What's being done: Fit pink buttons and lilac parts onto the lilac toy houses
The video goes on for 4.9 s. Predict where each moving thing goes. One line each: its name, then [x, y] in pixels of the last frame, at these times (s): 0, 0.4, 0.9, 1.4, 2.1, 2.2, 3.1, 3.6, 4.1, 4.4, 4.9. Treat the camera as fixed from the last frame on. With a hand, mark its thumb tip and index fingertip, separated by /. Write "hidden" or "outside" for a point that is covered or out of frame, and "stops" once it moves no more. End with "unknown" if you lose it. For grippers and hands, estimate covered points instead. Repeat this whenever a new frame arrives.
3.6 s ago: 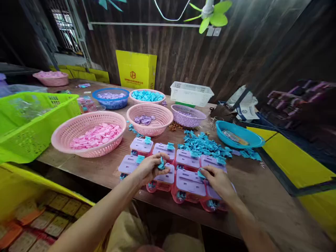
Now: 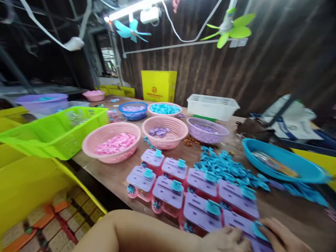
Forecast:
pink plastic part: hidden hidden hidden hidden [135, 144] [135, 143] [150, 150] stops
pink plastic part: hidden hidden hidden hidden hidden hidden hidden hidden hidden [136, 144] [173, 159]
left hand: outside [133, 158]/[137, 149] [111, 168]/[118, 162] [97, 153]/[103, 150] [140, 148]/[143, 144] [139, 145]/[141, 145] [143, 166]/[147, 163] [119, 149]/[127, 146] [99, 151]/[100, 152] [128, 143]/[129, 147] [159, 166]/[168, 163]

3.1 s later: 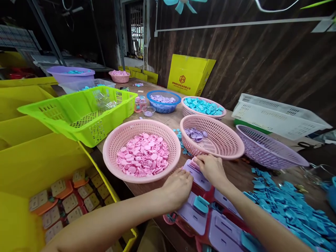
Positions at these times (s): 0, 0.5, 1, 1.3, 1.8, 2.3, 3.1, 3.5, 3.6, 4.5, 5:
pink plastic part: hidden hidden hidden [191, 160] [234, 188] [229, 187] stops
left hand: [188, 185]/[191, 180] [159, 155]/[167, 152] [129, 147]/[130, 148] [185, 158]/[184, 163] [214, 194]/[226, 193] [214, 206]/[221, 209] [130, 144]/[141, 136] [123, 160]/[136, 146] [125, 155]/[135, 145] [123, 156]/[133, 160] [119, 142]/[128, 138]
right hand: [195, 158]/[196, 165] [194, 158]/[194, 164] [192, 157]/[189, 157] [198, 160]/[192, 158] [234, 182]/[228, 186] [231, 183]/[226, 186] [232, 187]/[228, 186] [194, 154]/[189, 149] [178, 153]/[174, 154] [151, 158]/[145, 157] [136, 163]/[128, 152]

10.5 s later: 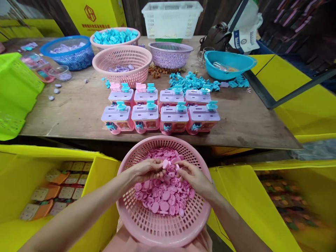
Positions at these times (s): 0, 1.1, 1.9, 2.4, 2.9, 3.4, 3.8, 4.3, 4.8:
round pink button: [167, 165] [215, 114] stops
round pink button: hidden hidden hidden hidden [184, 165] [184, 164] [178, 171] [177, 173] [175, 170]
left hand: [166, 166]/[165, 165] [184, 163]/[181, 159] [153, 156]/[157, 155] [156, 176]/[160, 180] [146, 165]/[147, 169] [172, 177]/[175, 178] [178, 181]/[181, 181] [176, 172]/[174, 174] [174, 167]/[172, 171]
right hand: [178, 169]/[173, 164] [215, 116]/[210, 114] [215, 123]/[213, 117] [182, 174]/[176, 179] [181, 165]/[180, 165] [181, 165]/[178, 162] [178, 171]/[173, 168] [177, 175]/[172, 166] [175, 174]/[176, 167]

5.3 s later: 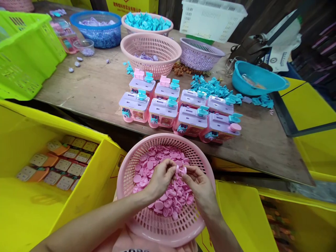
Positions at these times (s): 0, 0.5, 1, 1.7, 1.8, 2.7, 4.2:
round pink button: [181, 170] [181, 168] [182, 170] [196, 144] [208, 127] [202, 120] [202, 120]
left hand: [179, 167]/[177, 169] [177, 166]/[176, 169] [178, 166]/[177, 169] [185, 160]/[189, 152] [185, 153]/[194, 140] [172, 149]/[180, 147] [182, 175]/[181, 173]
right hand: [182, 174]/[183, 168] [181, 173]/[183, 166] [183, 173]/[183, 167] [198, 146]/[196, 140] [210, 129]/[207, 125] [207, 128]/[201, 120] [192, 171]/[192, 174]

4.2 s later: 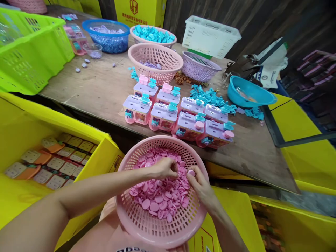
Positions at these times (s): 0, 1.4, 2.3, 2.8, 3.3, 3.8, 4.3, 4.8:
round pink button: [191, 173] [170, 144] [170, 113] stops
round pink button: hidden hidden hidden hidden [174, 171] [179, 172] [175, 168] [171, 162]
left hand: [179, 176]/[177, 175] [165, 152]/[169, 142] [154, 124]/[163, 114] [161, 171]/[162, 176] [162, 171]/[164, 175] [162, 169]/[166, 170] [178, 169]/[179, 167] [172, 162]/[174, 160]
right hand: [188, 172]/[188, 176] [171, 146]/[171, 139] [170, 117]/[168, 113] [173, 177]/[169, 175] [178, 175]/[172, 176] [177, 175]/[174, 170] [176, 168]/[176, 166] [173, 164]/[174, 160]

